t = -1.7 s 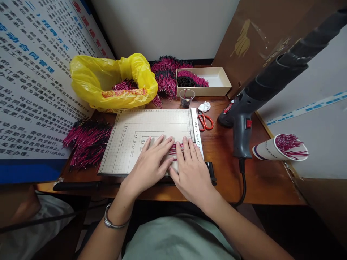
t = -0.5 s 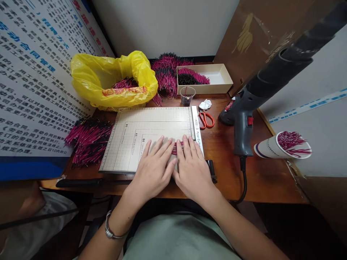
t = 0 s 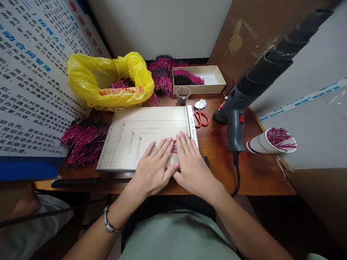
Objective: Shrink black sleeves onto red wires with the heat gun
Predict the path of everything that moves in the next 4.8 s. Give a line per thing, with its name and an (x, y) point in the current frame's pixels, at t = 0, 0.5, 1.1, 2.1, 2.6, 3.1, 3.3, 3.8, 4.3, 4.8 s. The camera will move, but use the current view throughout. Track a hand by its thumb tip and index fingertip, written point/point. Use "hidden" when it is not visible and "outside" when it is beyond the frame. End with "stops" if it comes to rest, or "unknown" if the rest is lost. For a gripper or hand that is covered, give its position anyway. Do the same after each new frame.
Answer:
bunch of red wires with black sleeves: (175, 147) (180, 147) (183, 147) (186, 147) stops
white paper cutter clamp bar: (192, 130) (192, 130) (192, 130) (193, 132) (193, 133) (193, 132) (192, 132) (192, 132) (191, 131) (189, 123)
left hand: (178, 162)/(173, 142) (179, 163)/(174, 142) (188, 165)/(182, 142) (191, 167)/(184, 142) (190, 167)/(184, 142) (190, 166)/(184, 141) (190, 166)/(184, 141) stops
right hand: (174, 163)/(174, 136) (192, 137)/(188, 135) (187, 135)/(185, 137) (192, 141)/(189, 135) (193, 154)/(190, 136) (194, 147)/(191, 135) (193, 146)/(190, 135) (193, 149)/(189, 138) (192, 146)/(191, 135) (193, 144)/(193, 135)

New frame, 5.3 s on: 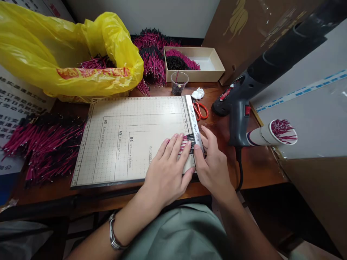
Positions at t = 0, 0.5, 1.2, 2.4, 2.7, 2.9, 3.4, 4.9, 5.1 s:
left hand: (193, 167)/(189, 143) (193, 166)/(188, 142) (192, 165)/(191, 145) (195, 169)/(196, 150) (195, 170)/(195, 148) (194, 170)/(190, 148) (193, 169)/(191, 149) (186, 148)/(187, 149) (186, 146)/(186, 149)
right hand: (196, 145)/(196, 128) (195, 147)/(197, 126) (195, 153)/(199, 126) (197, 155)/(196, 135) (197, 155)/(196, 135) (197, 153)/(195, 135) (196, 148)/(196, 134) (201, 153)/(196, 135) (200, 154)/(196, 135)

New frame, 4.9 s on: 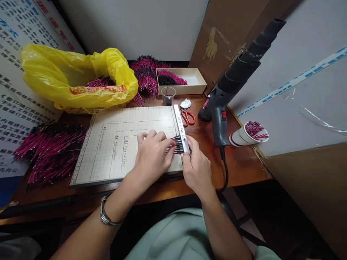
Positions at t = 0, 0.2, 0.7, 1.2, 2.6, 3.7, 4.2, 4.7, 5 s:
left hand: (173, 146)/(175, 148) (174, 145)/(175, 149) (177, 146)/(177, 150) (178, 148)/(178, 151) (178, 150)/(176, 156) (176, 134)/(177, 138) (177, 134)/(177, 137) (163, 136)/(164, 137) (152, 157)/(146, 141)

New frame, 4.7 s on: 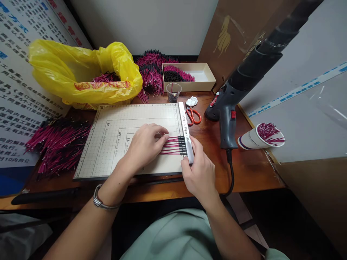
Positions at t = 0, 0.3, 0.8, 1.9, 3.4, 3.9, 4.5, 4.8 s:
bunch of red wires with black sleeves: (173, 145) (171, 145) (167, 145) stops
left hand: (165, 135)/(166, 136) (152, 156)/(147, 140) (152, 159)/(150, 140) (157, 149)/(158, 135) (157, 148)/(155, 151) (157, 149)/(155, 152) (156, 148)/(156, 138) (168, 158)/(164, 139)
right hand: (188, 155)/(188, 137) (187, 155)/(188, 137) (152, 161)/(169, 133) (149, 159)/(167, 135) (153, 158)/(168, 134) (154, 157)/(168, 135) (156, 157)/(167, 135) (158, 157)/(167, 135)

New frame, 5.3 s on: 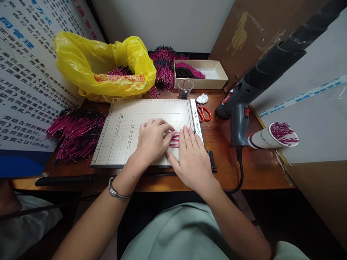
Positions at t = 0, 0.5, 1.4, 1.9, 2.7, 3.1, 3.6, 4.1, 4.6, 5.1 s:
bunch of red wires with black sleeves: (175, 140) (175, 140) (175, 140) (175, 140) (185, 140) (187, 141) stops
left hand: (172, 131)/(173, 132) (171, 133)/(175, 136) (171, 133)/(173, 137) (174, 143)/(173, 131) (190, 160)/(181, 134) (196, 168)/(182, 135) stops
right hand: (165, 151)/(179, 130) (166, 151)/(179, 130) (165, 151)/(179, 130) (168, 150)/(179, 130) (186, 153)/(195, 123) (197, 150)/(198, 129) (196, 149)/(196, 130) (191, 145)/(196, 130) (197, 146)/(196, 130) (197, 147)/(192, 148)

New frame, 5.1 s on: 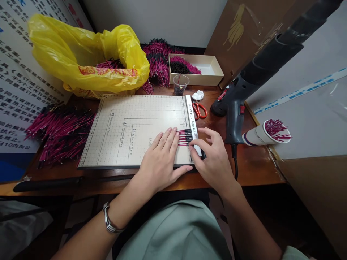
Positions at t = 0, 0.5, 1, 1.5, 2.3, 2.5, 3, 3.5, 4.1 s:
right hand: (192, 145)/(188, 146) (191, 142)/(193, 129) (192, 142)/(189, 138) (190, 141)/(188, 143) (190, 141)/(188, 144) (190, 141)/(188, 143) (189, 140)/(186, 141) (189, 127)/(186, 128) (189, 128)/(187, 130)

